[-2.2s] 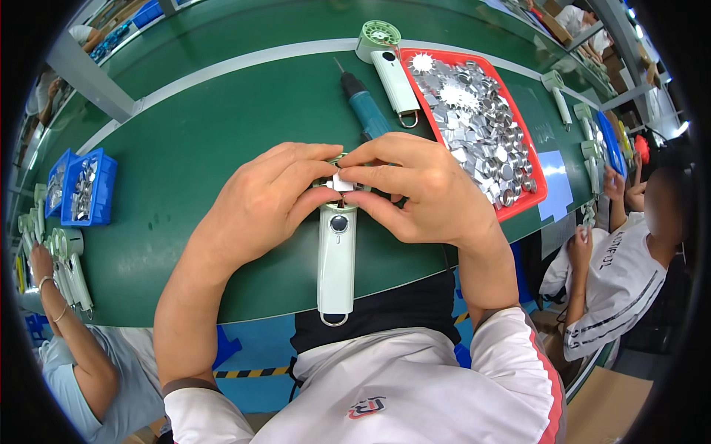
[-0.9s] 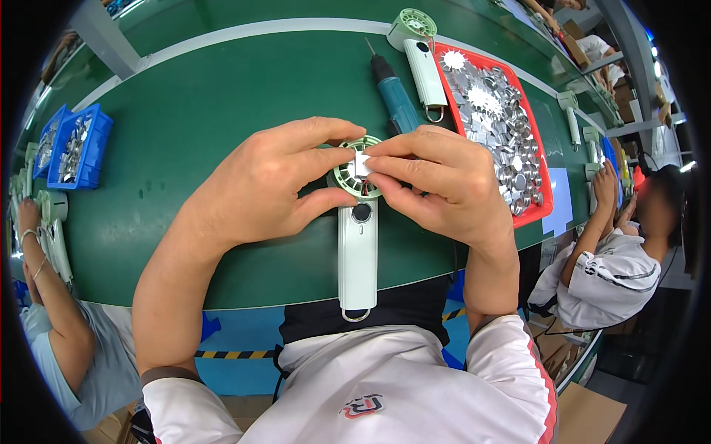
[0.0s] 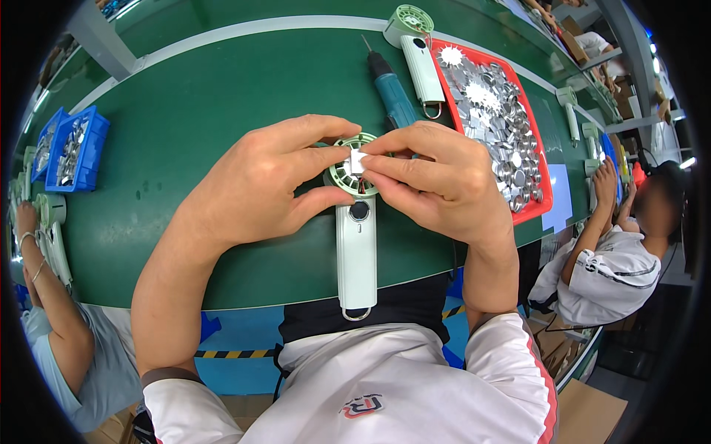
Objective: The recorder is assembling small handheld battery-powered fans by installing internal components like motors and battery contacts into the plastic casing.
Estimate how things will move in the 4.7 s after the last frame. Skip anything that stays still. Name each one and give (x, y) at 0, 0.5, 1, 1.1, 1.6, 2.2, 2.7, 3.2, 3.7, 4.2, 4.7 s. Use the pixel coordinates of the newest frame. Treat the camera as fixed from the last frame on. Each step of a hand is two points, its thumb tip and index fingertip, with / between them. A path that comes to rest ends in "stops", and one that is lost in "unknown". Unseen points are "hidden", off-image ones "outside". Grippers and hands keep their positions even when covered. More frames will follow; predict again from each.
left hand: (342, 195)/(352, 152) (332, 198)/(351, 156) (334, 195)/(354, 158) (326, 186)/(353, 158) (303, 171)/(355, 155) (304, 171)/(351, 156) (303, 170)/(350, 157) (319, 175)/(349, 160) (314, 173)/(350, 158) (315, 174)/(352, 157) (321, 176)/(350, 160)
right hand: (375, 174)/(367, 160) (371, 176)/(366, 164) (372, 173)/(364, 161) (369, 175)/(364, 161) (363, 176)/(363, 157) (367, 181)/(367, 161) (368, 176)/(368, 163) (396, 189)/(380, 180) (387, 197)/(371, 188) (389, 197)/(374, 185) (391, 175)/(379, 161)

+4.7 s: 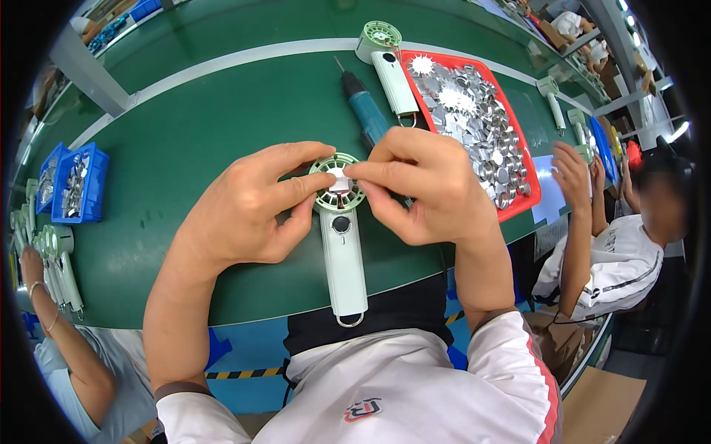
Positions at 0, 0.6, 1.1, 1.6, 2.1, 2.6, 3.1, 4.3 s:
mint green handheld fan: (343, 244) (341, 244) (349, 245) (331, 242) (322, 236) (310, 234) stops
small white square chip: (340, 181) (336, 181) (336, 183) (323, 182) (319, 182) (309, 181) stops
left hand: (304, 196)/(328, 178) (296, 196)/(330, 176) (300, 203)/(327, 184) (281, 200)/(311, 179) (271, 195)/(297, 177) (264, 189)/(287, 175) stops
right hand: (368, 188)/(353, 176) (347, 186)/(339, 168) (346, 190)/(339, 172) (328, 196)/(329, 179) (505, 247)/(510, 239) (537, 232)/(546, 217) (531, 228)/(542, 220) (531, 228)/(541, 222)

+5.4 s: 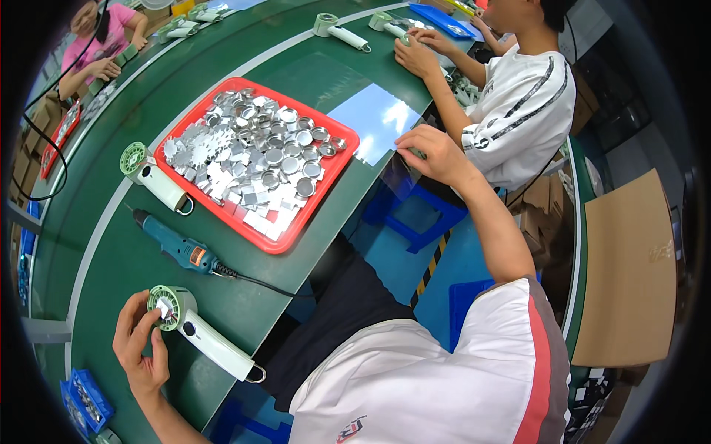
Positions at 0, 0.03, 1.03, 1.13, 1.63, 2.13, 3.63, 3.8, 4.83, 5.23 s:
small blue square pad: hidden hidden (214, 243) (179, 284) (169, 304) stops
left hand: (154, 331)/(155, 313) (154, 331)/(155, 312) (176, 332)/(163, 307) (187, 333)/(163, 306) stops
right hand: (401, 152)/(402, 147) (402, 152)/(403, 146) (229, 228)/(212, 230) (193, 267)/(175, 271) (184, 297)/(163, 303) (185, 303)/(161, 307) (185, 299)/(165, 299) stops

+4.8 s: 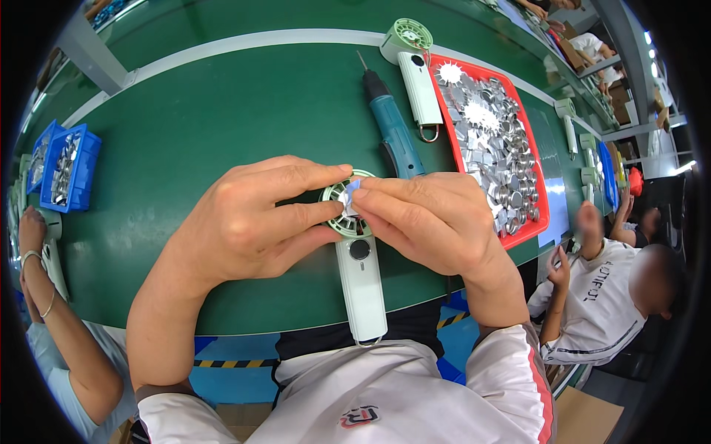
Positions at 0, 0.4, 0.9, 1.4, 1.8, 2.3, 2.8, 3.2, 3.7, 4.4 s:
left hand: (328, 237)/(341, 202) (326, 233)/(338, 202) (328, 231)/(341, 202) (329, 231)/(342, 201) (330, 233)/(341, 202) (331, 230)/(340, 200) (330, 235)/(345, 198) (330, 236)/(351, 198) stops
right hand: (366, 208)/(363, 193) (368, 209)/(362, 196) (372, 211)/(367, 199) (373, 212)/(368, 199) (374, 212)/(367, 200) (376, 214)/(368, 201) (379, 215)/(368, 203) (379, 215)/(369, 203) (378, 214)/(370, 202) (385, 214)/(383, 203)

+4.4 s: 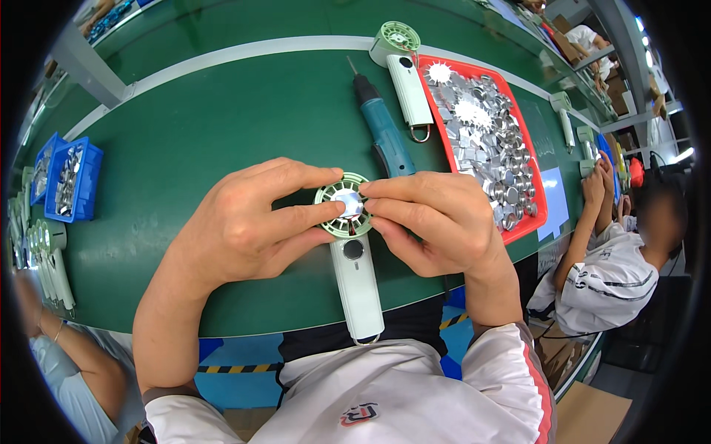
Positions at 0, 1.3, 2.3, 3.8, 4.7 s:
left hand: (325, 239)/(344, 205) (320, 237)/(336, 197) (317, 236)/(330, 195) (318, 240)/(339, 213) (321, 243)/(340, 214)
right hand: (378, 215)/(375, 204) (367, 225)/(364, 216) (353, 209)/(355, 187) (351, 215)/(352, 207) (361, 208)/(360, 198)

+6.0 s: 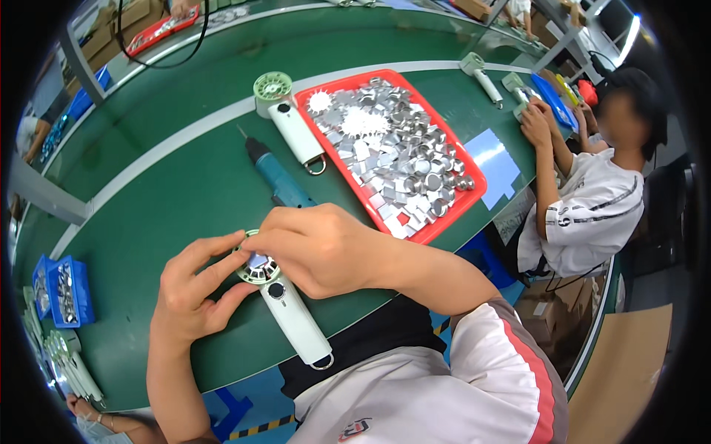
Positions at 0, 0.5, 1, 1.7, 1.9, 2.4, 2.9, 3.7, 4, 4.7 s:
round silver metal cap: hidden hidden hidden hidden (431, 166) (436, 162) (359, 195) (236, 250) (239, 254) (241, 260)
left hand: (251, 290)/(245, 256) (248, 284)/(243, 251) (253, 277)/(245, 244) (250, 280)/(244, 243) (250, 280)/(245, 243) (251, 281)/(246, 244) (252, 281)/(243, 240) (245, 267)/(238, 249) (238, 263)/(242, 242) (237, 262)/(237, 250)
right hand: (274, 253)/(251, 243) (371, 160)/(365, 148) (416, 161)/(426, 152) (414, 169)/(419, 158) (417, 173)/(420, 160) (426, 162)/(426, 151) (367, 186)/(357, 176) (245, 242)/(227, 238) (253, 261)/(241, 250) (270, 276)/(246, 261)

